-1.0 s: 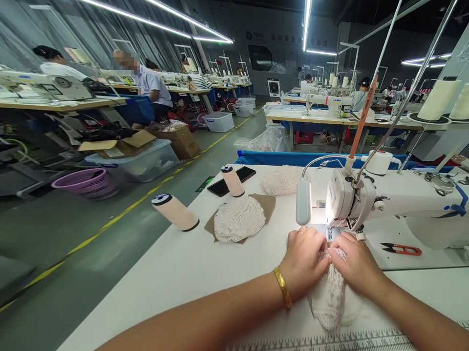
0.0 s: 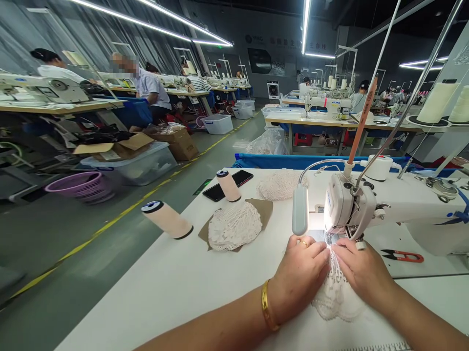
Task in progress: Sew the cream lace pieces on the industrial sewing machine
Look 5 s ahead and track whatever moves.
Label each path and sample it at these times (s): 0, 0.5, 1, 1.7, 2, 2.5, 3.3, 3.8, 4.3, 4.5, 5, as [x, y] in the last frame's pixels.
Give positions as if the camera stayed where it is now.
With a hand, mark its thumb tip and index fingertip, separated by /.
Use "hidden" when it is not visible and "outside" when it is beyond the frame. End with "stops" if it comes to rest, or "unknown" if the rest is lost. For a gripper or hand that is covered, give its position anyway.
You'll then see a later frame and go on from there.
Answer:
cream lace piece: [336, 287] [335, 280] [335, 275] [335, 272] [332, 268] [332, 247] [331, 250] [333, 257] [333, 249] [333, 246] [332, 244]
left hand: [326, 260]/[331, 260] [326, 257]/[325, 267] [326, 259]/[324, 269] [321, 272]/[319, 278] [329, 308]/[324, 278] [320, 250]/[323, 257] [335, 266]/[329, 269] [332, 281]/[334, 288] [326, 267]/[334, 278] [328, 260]/[330, 271] [334, 248]/[328, 265]
right hand: [344, 254]/[334, 256] [346, 250]/[336, 253] [345, 250]/[334, 249] [346, 257]/[338, 260] [337, 323]/[336, 280] [344, 248]/[339, 255] [342, 247]/[341, 261] [336, 281]/[349, 290] [339, 266]/[348, 280] [340, 259]/[346, 271] [341, 251]/[334, 253]

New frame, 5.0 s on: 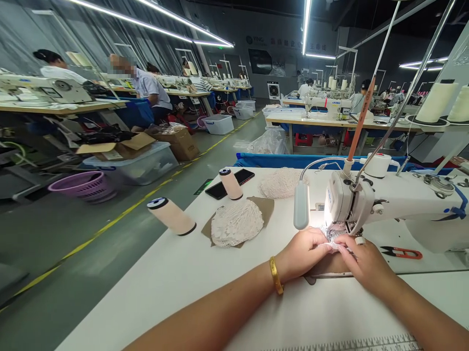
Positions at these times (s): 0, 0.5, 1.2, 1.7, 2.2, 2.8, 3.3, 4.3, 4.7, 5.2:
cream lace piece: [332, 241] [330, 244] [329, 236] [327, 233] [324, 226] [322, 224] [329, 262] [334, 266] [333, 258] [330, 246]
left hand: [334, 244]/[328, 260] [329, 270]/[330, 275] [323, 254]/[327, 259] [324, 249]/[324, 256] unknown
right hand: [341, 247]/[334, 249] [344, 268]/[334, 276] [348, 257]/[332, 259] [350, 252]/[333, 251] [347, 249]/[332, 241] [348, 250]/[332, 243] [354, 252]/[343, 261] [353, 257]/[338, 257] [354, 254]/[336, 253] [346, 268]/[335, 277]

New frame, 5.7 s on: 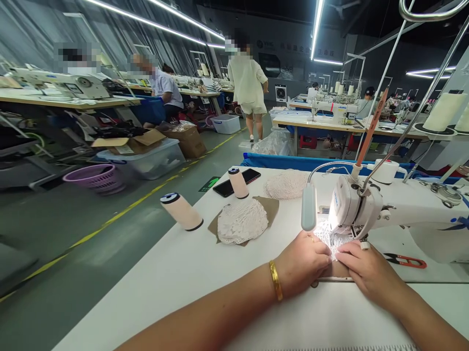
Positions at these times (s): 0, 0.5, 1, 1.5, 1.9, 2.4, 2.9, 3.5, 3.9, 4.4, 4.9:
cream lace piece: [330, 239] [326, 227] [323, 227] [305, 286] [308, 284] [318, 305] [323, 307] [323, 307] [332, 310] [353, 304] [347, 287]
left hand: [326, 262]/[329, 268] [327, 247]/[327, 254] [324, 253]/[322, 233] [300, 231]/[295, 234] [289, 252]/[287, 251] [316, 255]/[314, 263] [323, 262]/[340, 257] [324, 259]/[329, 265] [326, 268]/[333, 275] [328, 270]/[325, 273] [332, 264]/[327, 275]
right hand: [350, 261]/[335, 263] [355, 254]/[333, 242] [354, 252]/[335, 242] [334, 279]/[315, 278] [335, 283]/[333, 297] [333, 277]/[334, 262] [338, 264]/[347, 282] [337, 268]/[342, 281] [348, 276]/[342, 279] [342, 263]/[342, 267] [344, 260]/[343, 266]

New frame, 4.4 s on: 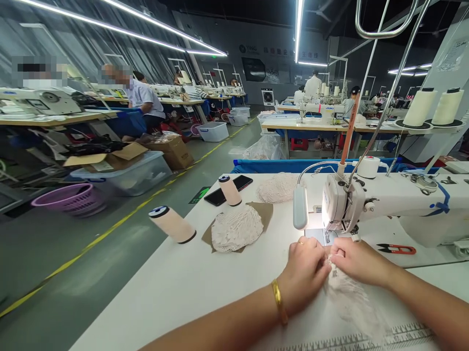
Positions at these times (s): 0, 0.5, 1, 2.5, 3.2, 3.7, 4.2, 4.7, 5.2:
cream lace piece: [350, 295] [344, 280] [334, 267] [335, 257] [332, 240] [333, 249] [333, 247] [333, 244] [331, 241]
left hand: [325, 266]/[322, 269] [328, 260]/[324, 271] [325, 258]/[329, 261] [323, 249]/[330, 254] [328, 246]/[327, 253] [327, 261]/[329, 269] [325, 260]/[330, 264] [321, 255]/[327, 259] [321, 248]/[323, 254]
right hand: [337, 258]/[337, 261] [339, 254]/[339, 261] [342, 255]/[328, 257] [334, 269]/[334, 265] [338, 245]/[337, 252] [337, 273]/[336, 276] [338, 262]/[330, 264] [339, 258]/[329, 257] [339, 251]/[329, 244]

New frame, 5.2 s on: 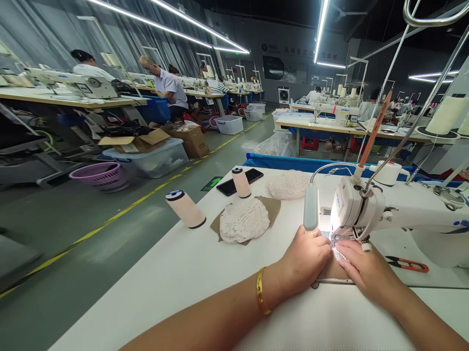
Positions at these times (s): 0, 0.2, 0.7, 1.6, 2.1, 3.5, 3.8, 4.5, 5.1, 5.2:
cream lace piece: [337, 246] [336, 243] [326, 235] [329, 248] [325, 245] hidden hidden [294, 189] [288, 186] [288, 186]
left hand: [327, 251]/[328, 258] [323, 245]/[328, 248] [320, 252]/[312, 257] [328, 259]/[330, 262] [328, 267]/[332, 278] unknown
right hand: [345, 257]/[334, 249] [345, 257]/[334, 247] [348, 259]/[336, 251] [349, 260]/[341, 268] [349, 267]/[336, 270] [344, 253]/[335, 245] [343, 254]/[334, 245] [343, 258]/[335, 246] stops

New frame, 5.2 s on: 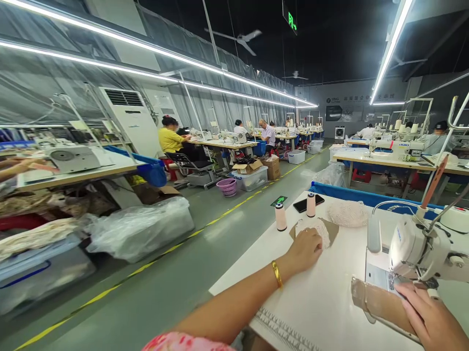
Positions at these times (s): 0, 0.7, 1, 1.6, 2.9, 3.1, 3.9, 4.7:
cream lace piece: [314, 230] [380, 338] [387, 329] [396, 328] [397, 327] [397, 327] [400, 321] [398, 311]
left hand: [318, 250]/[319, 253] [379, 304]/[375, 293] [383, 298]/[379, 300] [392, 304]/[389, 305] [395, 320]/[386, 300] [393, 320]/[388, 318] [388, 297]/[390, 306] [383, 289]/[383, 300]
right hand: [404, 303]/[393, 289] [397, 307]/[387, 301] [402, 315]/[404, 317] [399, 304]/[403, 314] unknown

